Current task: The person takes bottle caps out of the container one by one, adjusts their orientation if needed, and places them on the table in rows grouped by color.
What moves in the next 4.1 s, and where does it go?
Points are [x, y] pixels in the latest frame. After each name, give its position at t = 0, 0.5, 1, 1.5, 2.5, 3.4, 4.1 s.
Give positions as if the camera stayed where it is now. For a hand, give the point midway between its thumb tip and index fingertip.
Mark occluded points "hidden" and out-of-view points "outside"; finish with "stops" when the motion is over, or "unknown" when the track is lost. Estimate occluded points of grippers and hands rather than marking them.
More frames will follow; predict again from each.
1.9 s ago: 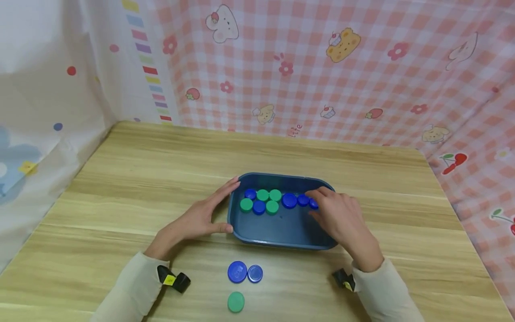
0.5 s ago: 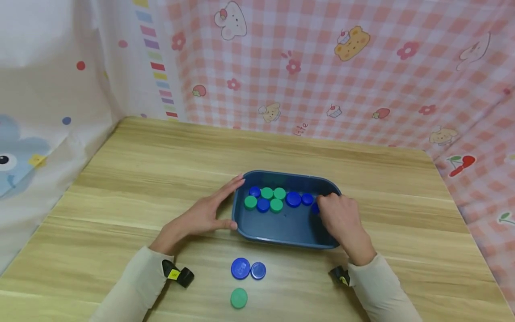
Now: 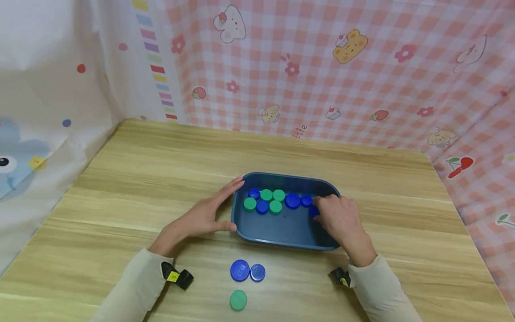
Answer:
small blue bottle cap: [314, 212] [314, 213] [313, 215] [314, 215] [304, 232] [274, 272] [271, 273]
right hand: [312, 211] [310, 212] [310, 213] [310, 212] [298, 231] [271, 268] [271, 267]

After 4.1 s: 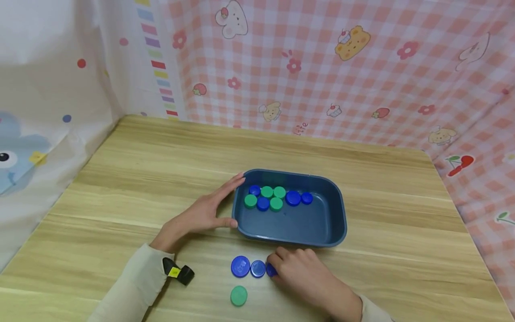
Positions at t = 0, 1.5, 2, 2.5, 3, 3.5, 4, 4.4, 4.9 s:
right hand: [271, 264] [269, 259] [284, 232] [293, 215] [298, 207] [301, 203] [302, 200] [301, 203] [301, 205]

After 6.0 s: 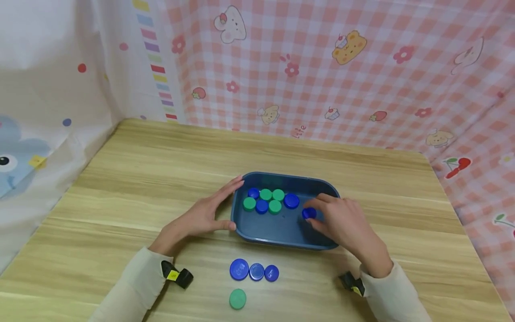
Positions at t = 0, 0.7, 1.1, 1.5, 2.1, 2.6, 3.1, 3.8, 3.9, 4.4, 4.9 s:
small blue bottle cap: [309, 213] [313, 230] [307, 253] [297, 265] [289, 273] stops
right hand: [303, 212] [305, 230] [298, 251] [289, 263] [283, 269] [282, 271] [281, 271] [280, 272] [280, 271] [285, 260] [293, 240]

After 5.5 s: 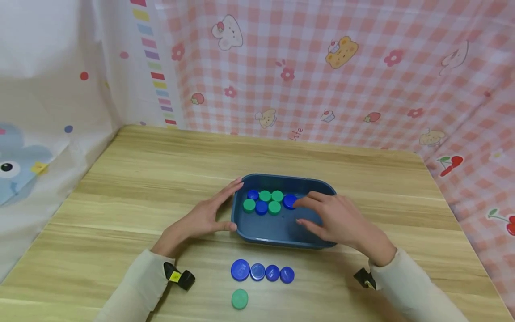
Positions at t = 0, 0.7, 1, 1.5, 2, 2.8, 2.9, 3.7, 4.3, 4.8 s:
large blue bottle cap: [290, 201] [290, 203] [291, 202] [291, 203] [294, 206] [299, 207] [300, 207] [310, 223] [307, 250] [306, 270]
right hand: [293, 214] [291, 206] [288, 205] [287, 205] [288, 206] [291, 209] [292, 209] [302, 226] [302, 250] [300, 271]

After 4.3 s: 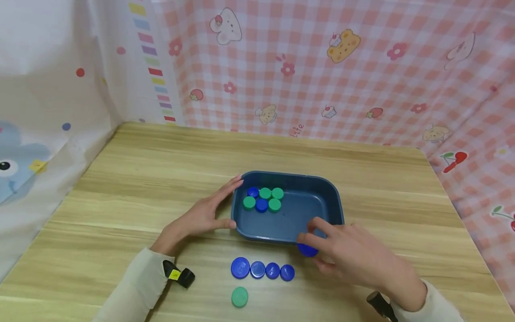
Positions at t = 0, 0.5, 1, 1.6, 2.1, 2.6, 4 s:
large blue bottle cap: [307, 249] [306, 268] [308, 274] [305, 274] stops
right hand: [302, 249] [300, 270] [301, 273] [298, 271] [295, 272] [295, 271] [295, 254]

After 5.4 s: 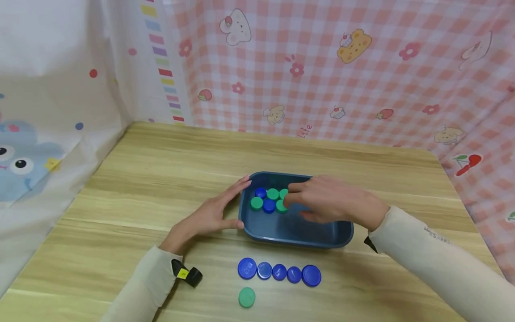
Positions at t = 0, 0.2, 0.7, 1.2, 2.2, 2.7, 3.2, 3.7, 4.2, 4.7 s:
green bottle cap: [282, 206] [282, 206] [283, 207] [283, 209] [287, 214] [287, 220] [282, 258] [273, 287] [267, 300] [264, 301]
right hand: [290, 211] [285, 208] [282, 206] [280, 207] [284, 213] [284, 220] [278, 255] [269, 281] [264, 293] [262, 294]

